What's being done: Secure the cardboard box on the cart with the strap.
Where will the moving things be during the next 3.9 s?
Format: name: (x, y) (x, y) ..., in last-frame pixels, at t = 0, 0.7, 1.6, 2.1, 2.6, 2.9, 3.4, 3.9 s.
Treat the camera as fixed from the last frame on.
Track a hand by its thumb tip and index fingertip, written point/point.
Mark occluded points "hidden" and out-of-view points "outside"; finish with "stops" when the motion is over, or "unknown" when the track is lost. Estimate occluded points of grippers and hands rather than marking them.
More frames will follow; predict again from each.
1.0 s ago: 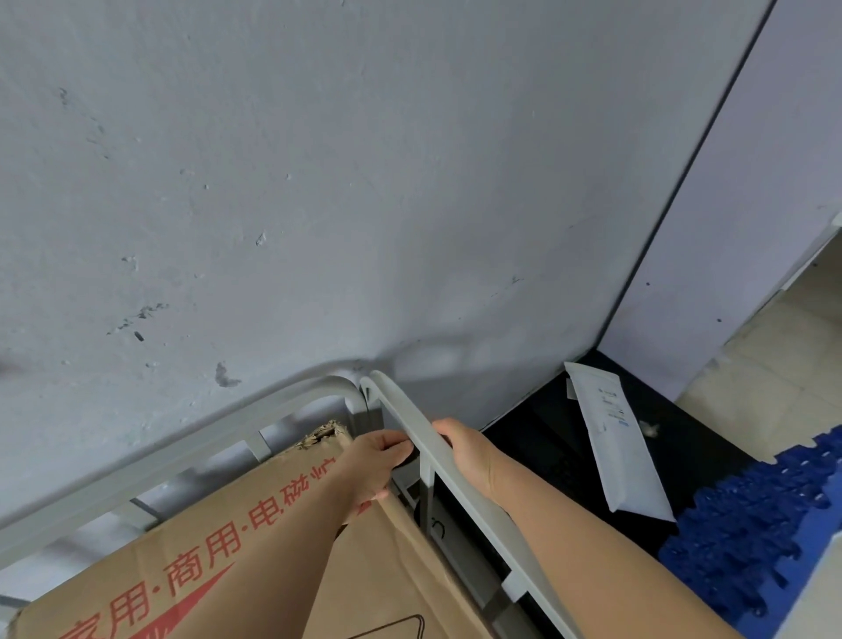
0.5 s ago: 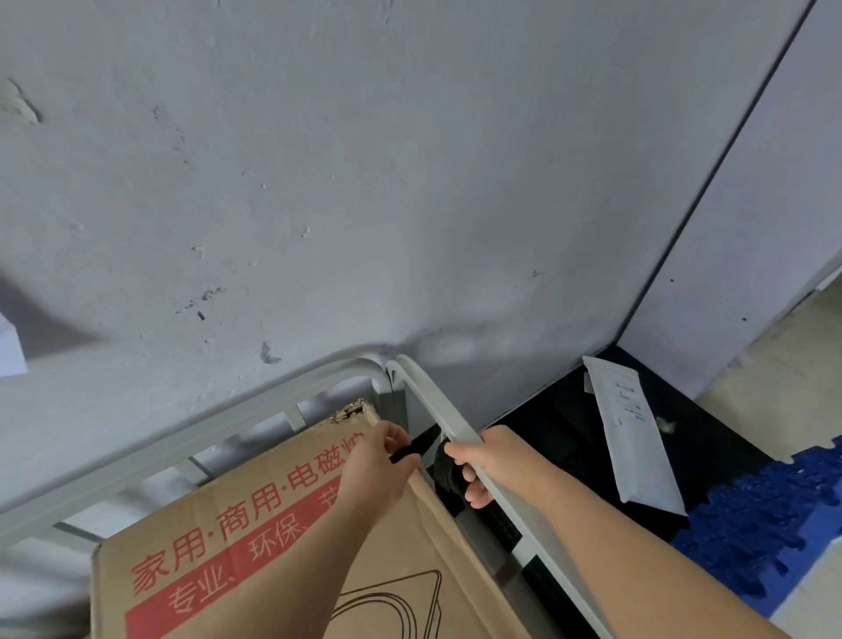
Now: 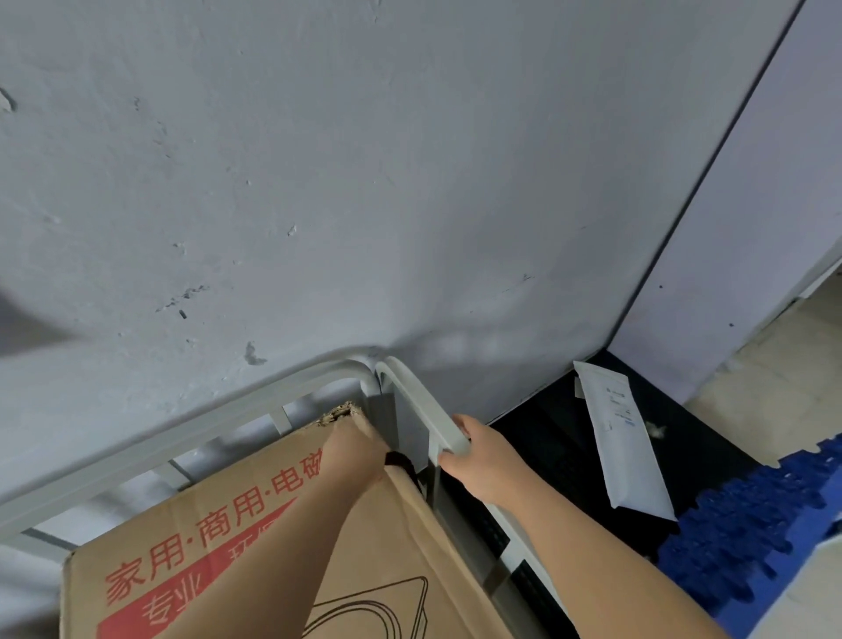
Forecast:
black elastic strap with hook: (399, 462) (417, 434) (410, 441) (406, 454) outside outside hidden outside
left hand: (378, 437)/(365, 426) (412, 429)/(425, 424) (395, 451)/(392, 445) (451, 508)/(464, 525) outside outside unknown
right hand: (440, 454)/(441, 427) (430, 417)/(419, 414) (427, 423)/(436, 462) (428, 419)/(446, 463) (463, 483)/(477, 445) (455, 583)/(477, 506) unknown

